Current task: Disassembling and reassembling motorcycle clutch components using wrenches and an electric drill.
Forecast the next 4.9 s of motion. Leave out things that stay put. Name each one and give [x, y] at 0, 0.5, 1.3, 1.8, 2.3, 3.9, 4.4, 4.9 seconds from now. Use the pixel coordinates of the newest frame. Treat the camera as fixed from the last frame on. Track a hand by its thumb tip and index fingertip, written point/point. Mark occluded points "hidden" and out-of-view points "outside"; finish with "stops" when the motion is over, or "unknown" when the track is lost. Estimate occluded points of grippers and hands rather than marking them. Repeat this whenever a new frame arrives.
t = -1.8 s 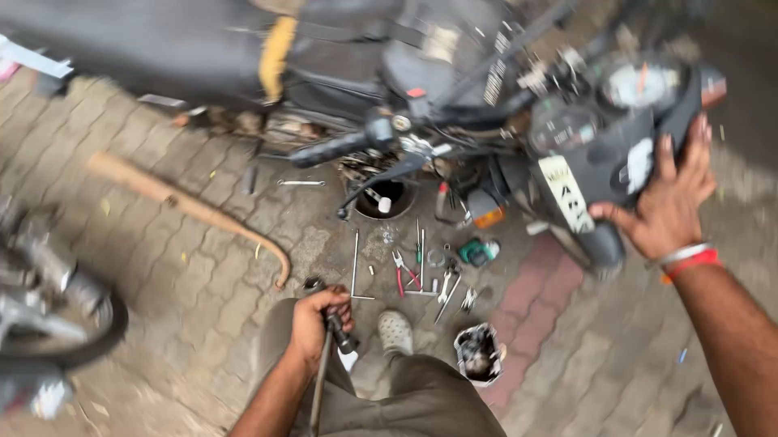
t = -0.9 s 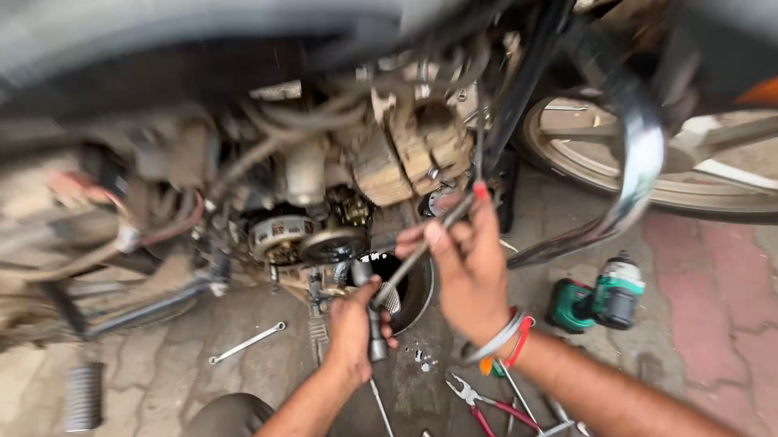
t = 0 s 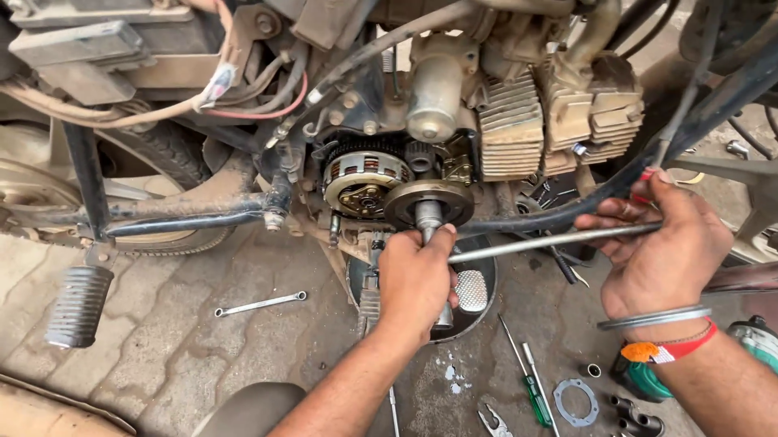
double-ended steel clutch nut socket: [435, 261] [427, 262] [429, 266] [423, 266] [426, 268] [427, 268] [433, 263] [444, 275]
long steel lever rod: [553, 242] [554, 219] [526, 195] [511, 185] [517, 185] [523, 177] [480, 193] [473, 204]
left hand: [450, 226]/[453, 256] [440, 223]/[436, 249] [436, 225]/[440, 255] [427, 225]/[431, 256] [428, 225]/[432, 256] [449, 224]/[434, 249] [455, 219]/[438, 243] [460, 233]/[455, 248]
right hand: [664, 178]/[646, 185] [687, 163]/[669, 159] [612, 131]/[552, 120] [567, 92]/[520, 102] [597, 114]/[566, 118] unknown

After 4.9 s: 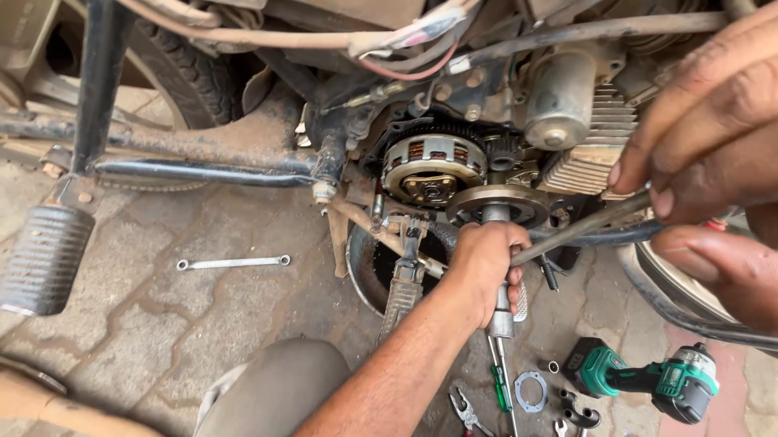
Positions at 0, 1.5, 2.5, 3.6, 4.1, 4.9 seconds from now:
double-ended steel clutch nut socket: [500, 277] [498, 264] [506, 262] [546, 341] [613, 374] outside
long steel lever rod: [596, 222] [549, 223] [412, 259] [670, 372] outside outside
left hand: [525, 237]/[519, 253] [515, 233]/[517, 248] [523, 207]/[513, 244] [571, 309]/[552, 324] [621, 374]/[613, 339] outside/[707, 435]
right hand: [653, 245]/[682, 216] [603, 205]/[670, 185] [156, 345]/[185, 305] [584, 365]/[563, 355] [749, 415]/[708, 380] outside

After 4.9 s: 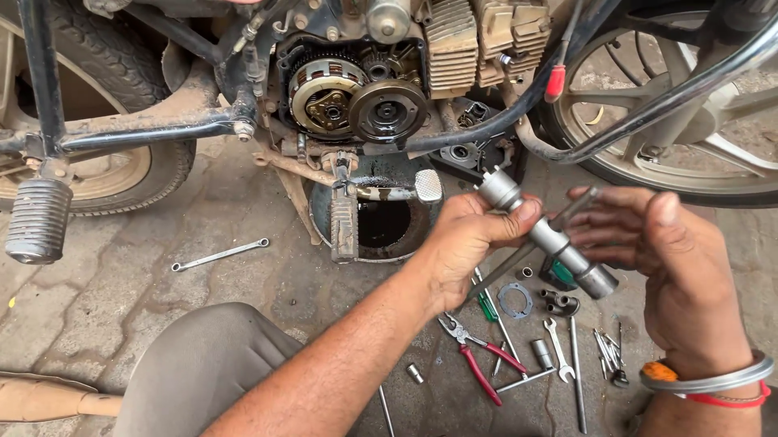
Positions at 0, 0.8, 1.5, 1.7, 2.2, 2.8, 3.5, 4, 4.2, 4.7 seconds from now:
double-ended steel clutch nut socket: [547, 234] [498, 206] [391, 161] [395, 157] [391, 154] [388, 153] [388, 154] [392, 156] [390, 157] [404, 226]
long steel lever rod: [532, 243] [505, 176] [480, 118] [485, 105] [473, 131] [478, 126] [481, 129] [354, 140] [301, 144] outside
left hand: [534, 211]/[536, 210] [483, 165]/[488, 176] [372, 122]/[400, 150] [374, 115]/[401, 141] [387, 113]/[405, 150] [377, 114]/[395, 142] [383, 113]/[398, 141] [371, 124]/[400, 139] [367, 132]/[394, 141] [381, 148]/[404, 165]
right hand: [669, 196]/[595, 193] [539, 222]/[486, 214] [533, 130]/[568, 90] [550, 114]/[565, 83] [534, 149]/[555, 134] [543, 148]/[566, 129] [553, 140]/[567, 126] [267, 3]/outside [181, 175]/[182, 167] [325, 4]/outside

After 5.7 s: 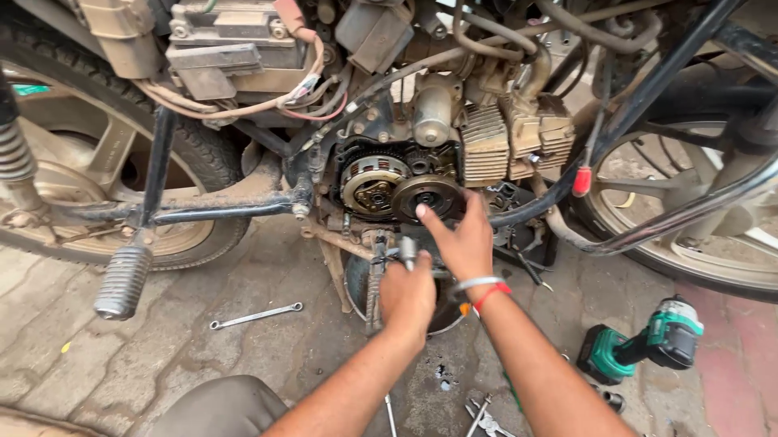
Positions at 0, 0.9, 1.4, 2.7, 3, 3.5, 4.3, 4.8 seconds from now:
double-ended steel clutch nut socket: [408, 255] [427, 332] [433, 342] [432, 345] [432, 345] [432, 345] [428, 343] [450, 370]
round steel oil filter rotor: [428, 200] [425, 198] [425, 200] [424, 199] [424, 199] [423, 199] [430, 234] [586, 337]
left hand: [420, 254]/[420, 279] [441, 336]/[427, 357] [446, 356]/[431, 370] [442, 359]/[419, 365] [442, 359]/[419, 365] [441, 360]/[419, 368] [439, 359]/[416, 363] [454, 375]/[428, 358]
right hand: [421, 209]/[456, 192] [416, 202]/[438, 187] [416, 204]/[437, 184] [426, 198]/[441, 174] [415, 204]/[436, 181] [412, 201]/[435, 180] [426, 233]/[443, 218] [581, 338]/[567, 310]

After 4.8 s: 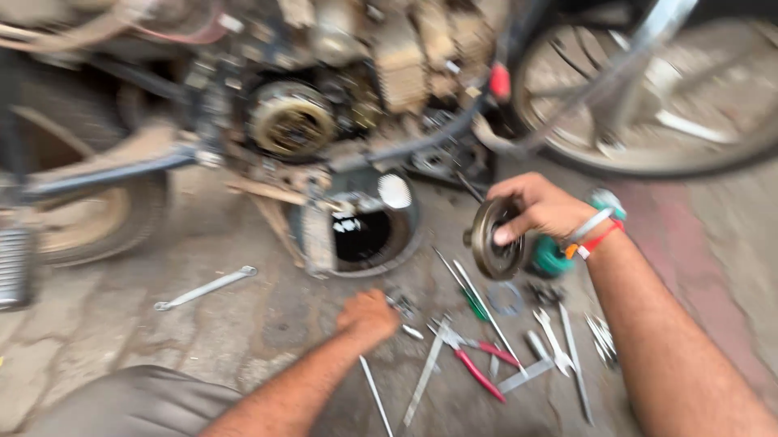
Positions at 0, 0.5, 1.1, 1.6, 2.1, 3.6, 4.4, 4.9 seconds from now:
double-ended steel clutch nut socket: [395, 303] [422, 325] [389, 355] [370, 372] hidden hidden hidden hidden
round steel oil filter rotor: [498, 238] outside outside hidden hidden hidden hidden hidden
small dark drive gear: [325, 103] [325, 103] [325, 103] [325, 103] [325, 103] [345, 95] [408, 33] [380, 19]
left hand: [398, 307]/[374, 298] [427, 336]/[404, 325] [364, 326]/[348, 322] [365, 377]/[362, 380] [403, 317]/[393, 309] [331, 38]/[287, 56] outside/[285, 25] outside/[303, 46]
right hand: [498, 242]/[485, 220] outside/[750, 370] outside unknown

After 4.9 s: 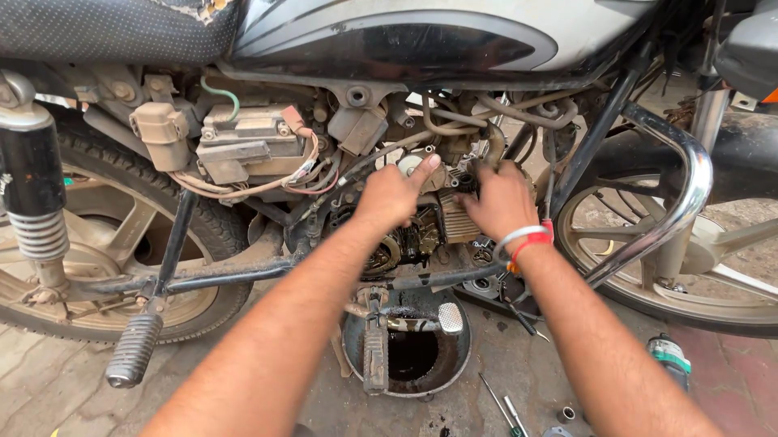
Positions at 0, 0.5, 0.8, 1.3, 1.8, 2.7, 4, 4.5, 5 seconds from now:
left hand: [433, 156]/[405, 196] [438, 174]/[404, 213] [418, 162]/[391, 212] [411, 270]/[366, 288] [406, 393]/[365, 384] outside outside outside [446, 377]/[467, 409]
right hand: [456, 202]/[474, 172] [474, 239]/[482, 230] [489, 279]/[495, 279] outside outside outside outside outside outside

